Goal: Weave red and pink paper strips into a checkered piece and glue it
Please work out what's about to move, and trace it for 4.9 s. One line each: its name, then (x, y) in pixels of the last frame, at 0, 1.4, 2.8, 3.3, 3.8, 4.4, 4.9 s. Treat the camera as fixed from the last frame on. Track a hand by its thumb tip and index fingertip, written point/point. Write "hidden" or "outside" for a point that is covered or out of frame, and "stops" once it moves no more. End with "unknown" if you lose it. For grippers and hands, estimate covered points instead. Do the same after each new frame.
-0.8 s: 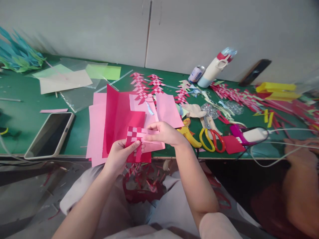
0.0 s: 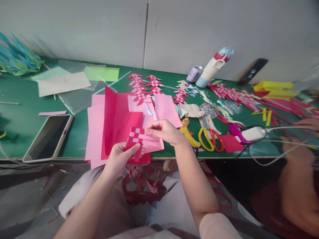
red and pink woven paper piece: (138, 137) (131, 130) (130, 135) (131, 133) (135, 137) stops
left hand: (141, 144)/(140, 146) (130, 136)/(134, 136) (135, 141)/(138, 142) (129, 138)/(128, 137) (132, 139)/(131, 140) stops
right hand: (144, 132)/(146, 134) (136, 132)/(138, 134) (133, 133)/(137, 140) (135, 134)/(136, 135) (137, 131)/(138, 127) (138, 128)/(140, 125) (137, 131)/(138, 130)

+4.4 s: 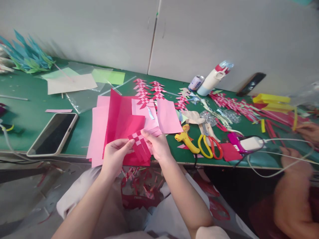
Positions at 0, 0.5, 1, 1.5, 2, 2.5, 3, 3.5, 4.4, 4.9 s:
red and pink woven paper piece: (138, 139) (139, 141) (139, 142) (134, 139) (134, 140) (133, 139) (132, 135) (134, 137) (133, 135) (133, 134)
left hand: (134, 139)/(132, 142) (134, 140)/(132, 141) (136, 140)/(134, 142) (129, 135)/(126, 138) (129, 136)/(126, 139) (128, 135)/(125, 138) (132, 138)/(134, 139) (139, 144)/(139, 140) (137, 142)/(138, 144) (136, 140)/(137, 141)
right hand: (141, 130)/(143, 127) (140, 133)/(140, 132) (138, 136)/(138, 132) (137, 142)/(138, 141) (135, 142)/(137, 143) (135, 145)/(135, 146) (134, 145)/(142, 149) (140, 134)/(143, 138) (140, 134)/(141, 139) (140, 132)/(141, 139)

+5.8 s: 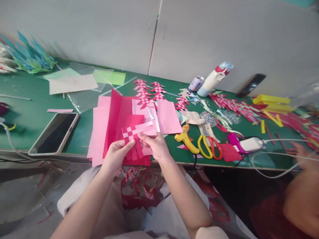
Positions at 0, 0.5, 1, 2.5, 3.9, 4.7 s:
red and pink woven paper piece: (133, 134) (127, 131) (143, 126) (126, 133) (138, 136) (137, 135)
left hand: (136, 140)/(138, 142) (128, 137)/(129, 137) (137, 143)/(132, 123) (130, 134)/(130, 135) (144, 148)/(140, 140) (143, 146)/(139, 139)
right hand: (138, 134)/(139, 138) (138, 136)/(140, 135) (144, 130)/(142, 133) (132, 143)/(134, 147) (144, 130)/(143, 130) (145, 130)/(144, 134)

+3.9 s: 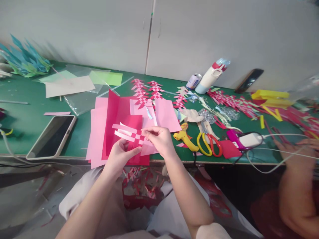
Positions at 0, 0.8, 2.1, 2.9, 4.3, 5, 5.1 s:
red and pink woven paper piece: (136, 136) (135, 136) (133, 129) (129, 132) (128, 133) (130, 134) (130, 135)
left hand: (142, 148)/(138, 140) (141, 146)/(137, 139) (132, 139)/(132, 137) (124, 134)/(126, 135) (124, 135)/(126, 134) (125, 135)/(125, 135) (126, 136)/(125, 136)
right hand: (141, 130)/(141, 130) (143, 130)/(142, 134) (133, 141)/(130, 136) (148, 126)/(151, 127) (134, 144)/(136, 149) (137, 138)/(139, 140) (135, 139)/(136, 140)

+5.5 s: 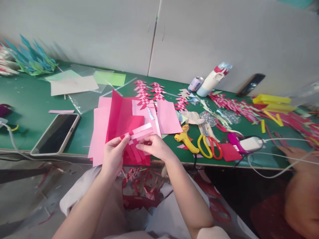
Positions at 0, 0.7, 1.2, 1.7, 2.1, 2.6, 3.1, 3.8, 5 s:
left hand: (130, 135)/(130, 137) (129, 135)/(130, 135) (134, 139)/(133, 140) (137, 141)/(137, 142) (141, 145)/(142, 144) (143, 144)/(144, 144) (141, 144)/(142, 145) (139, 142)/(139, 143) (138, 141)/(139, 141)
right hand: (134, 146)/(137, 147) (139, 139)/(138, 134) (142, 137)/(142, 133) (145, 133)/(146, 132) (146, 134)/(150, 135) (147, 133)/(151, 134) (147, 133)/(151, 135) (148, 129)/(150, 132) (148, 132)/(152, 124)

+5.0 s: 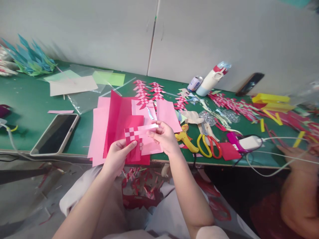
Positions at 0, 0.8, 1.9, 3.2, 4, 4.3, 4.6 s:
red and pink woven paper piece: (134, 135) (132, 133) (131, 132) (136, 136) (132, 143) stops
left hand: (137, 141)/(138, 141) (135, 139)/(136, 138) (128, 134)/(131, 135) (134, 140)/(132, 141) (119, 146)/(119, 143) (120, 154)/(126, 148) (124, 158)/(130, 153)
right hand: (147, 131)/(152, 123) (140, 133)/(142, 138) (133, 141)/(132, 142) (139, 145)/(140, 145) (141, 142)/(142, 137) (143, 142)/(143, 137) (138, 147)/(136, 143)

